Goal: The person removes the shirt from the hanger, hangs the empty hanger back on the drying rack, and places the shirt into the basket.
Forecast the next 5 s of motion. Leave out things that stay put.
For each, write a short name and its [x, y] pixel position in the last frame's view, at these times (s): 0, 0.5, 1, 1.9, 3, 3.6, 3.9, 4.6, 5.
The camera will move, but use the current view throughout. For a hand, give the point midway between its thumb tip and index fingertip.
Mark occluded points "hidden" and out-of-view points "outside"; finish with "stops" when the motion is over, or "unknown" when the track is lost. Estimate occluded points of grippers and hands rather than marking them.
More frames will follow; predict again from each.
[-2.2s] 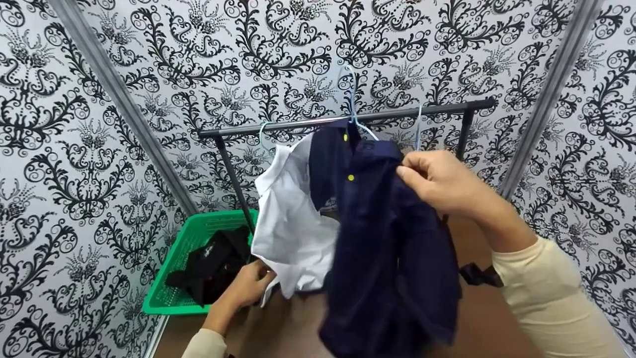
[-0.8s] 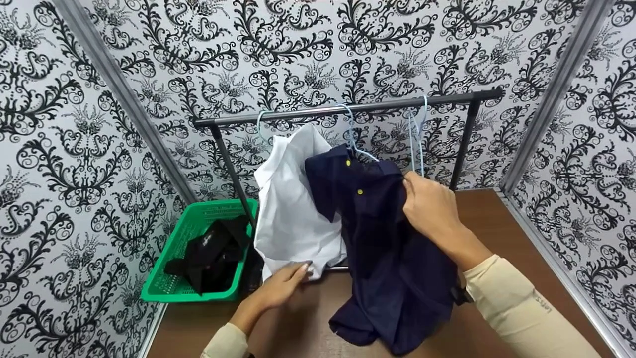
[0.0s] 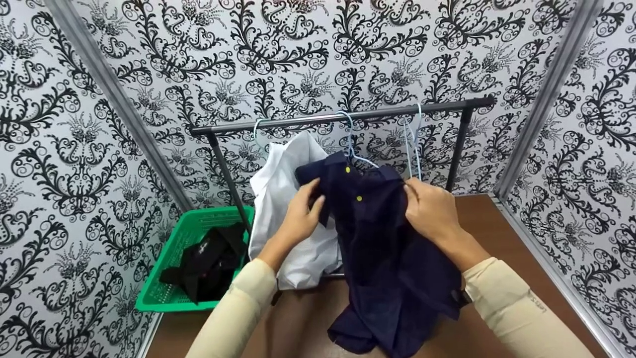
navy blue polo shirt: [386, 247] [385, 245] [379, 239] [376, 248] [372, 258] stops
light blue wire hanger: [358, 161] [361, 157] [360, 152] [353, 175] [347, 186] [351, 193] stops
left hand: [324, 191] [319, 172] [322, 160] [332, 177] [339, 190] [345, 196] [348, 195] [346, 191] [345, 190]
right hand: [407, 192] [410, 189] [409, 188] [406, 196] [402, 205] [381, 198] [375, 195] [376, 199] [376, 200]

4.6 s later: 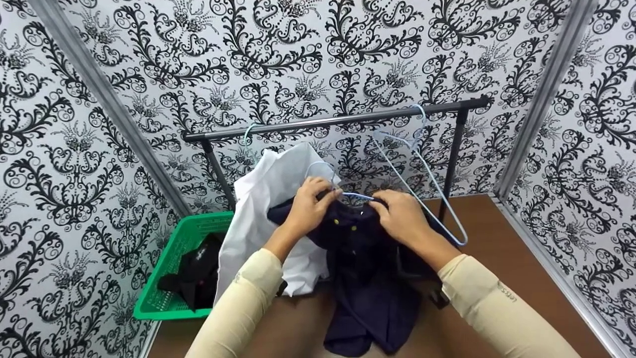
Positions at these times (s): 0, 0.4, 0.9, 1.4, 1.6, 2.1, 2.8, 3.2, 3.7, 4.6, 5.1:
light blue wire hanger: [345, 196] [344, 195] [338, 193] [336, 193] [334, 193] [332, 192] [328, 190] [327, 188] [327, 191] [333, 191] [337, 190]
left hand: [342, 195] [341, 195] [333, 189] [330, 189] [325, 190] [323, 188] [321, 188] [319, 187] [319, 190] [327, 191] [332, 191]
right hand: [372, 202] [373, 204] [381, 205] [385, 205] [388, 204] [401, 203] [411, 196] [413, 190] [411, 198] [406, 202] [404, 209]

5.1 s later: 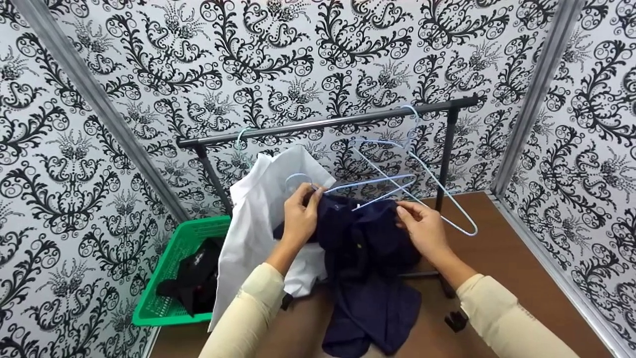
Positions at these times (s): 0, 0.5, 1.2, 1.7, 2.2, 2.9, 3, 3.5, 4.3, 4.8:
navy blue polo shirt: [365, 264] [364, 273] [364, 277] stops
light blue wire hanger: [331, 192] [333, 197] [347, 209] [350, 212] [357, 212] [362, 216] [362, 216] [363, 216] [374, 215] [391, 214]
left hand: [326, 192] [327, 198] [344, 209] [352, 209] [358, 208] [361, 211] [360, 212] [353, 214] [334, 214] [327, 214]
right hand: [399, 209] [395, 209] [356, 208] [353, 213] [360, 214] [365, 214] [365, 215] [368, 215] [383, 211] [399, 209]

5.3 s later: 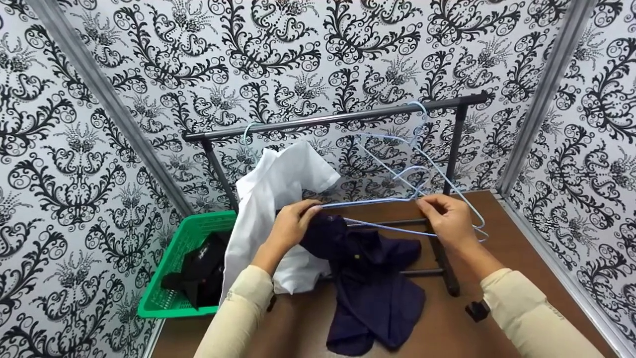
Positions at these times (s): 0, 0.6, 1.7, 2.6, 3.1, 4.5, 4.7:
navy blue polo shirt: [366, 276] [366, 277] [367, 277] [368, 282] [366, 285] [370, 289] [370, 290]
light blue wire hanger: [407, 211] [411, 201] [363, 153] [357, 161] [355, 162] stops
left hand: [324, 208] [320, 210] [324, 212] [328, 221] [333, 232] [368, 285] [368, 285]
right hand: [419, 205] [420, 203] [365, 156] [364, 171] stops

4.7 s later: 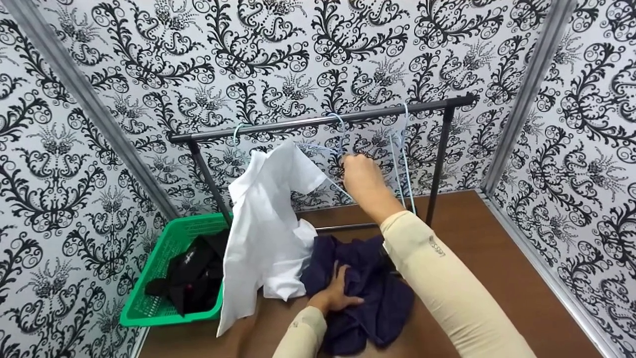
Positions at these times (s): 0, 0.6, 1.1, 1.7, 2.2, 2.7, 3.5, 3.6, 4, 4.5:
navy blue polo shirt: [360, 290] [359, 287] [359, 284] [350, 280] [334, 268] [330, 258] [318, 258] [314, 257] [273, 255] [223, 254]
left hand: [358, 286] [357, 286] [353, 282] [343, 268] [325, 252] [318, 244] [293, 249] [285, 251] [238, 256] [183, 261]
right hand: [352, 173] [350, 168] [353, 159] [335, 195] [335, 214] [349, 217] [350, 224] [352, 223] [362, 219] [367, 221]

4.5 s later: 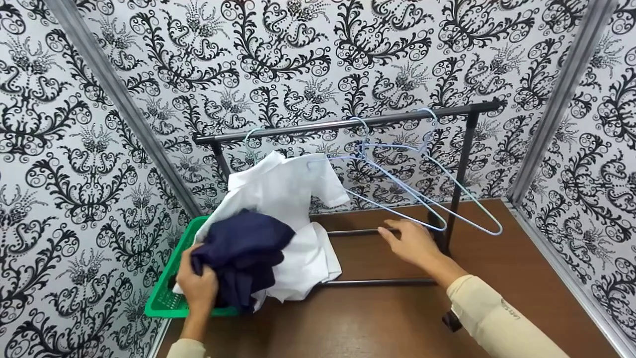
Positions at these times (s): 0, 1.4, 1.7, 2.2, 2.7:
navy blue polo shirt: [241, 253] [195, 257] [219, 265] [214, 267] [200, 264]
left hand: [204, 258] [163, 269] [203, 258] [200, 278] [173, 275]

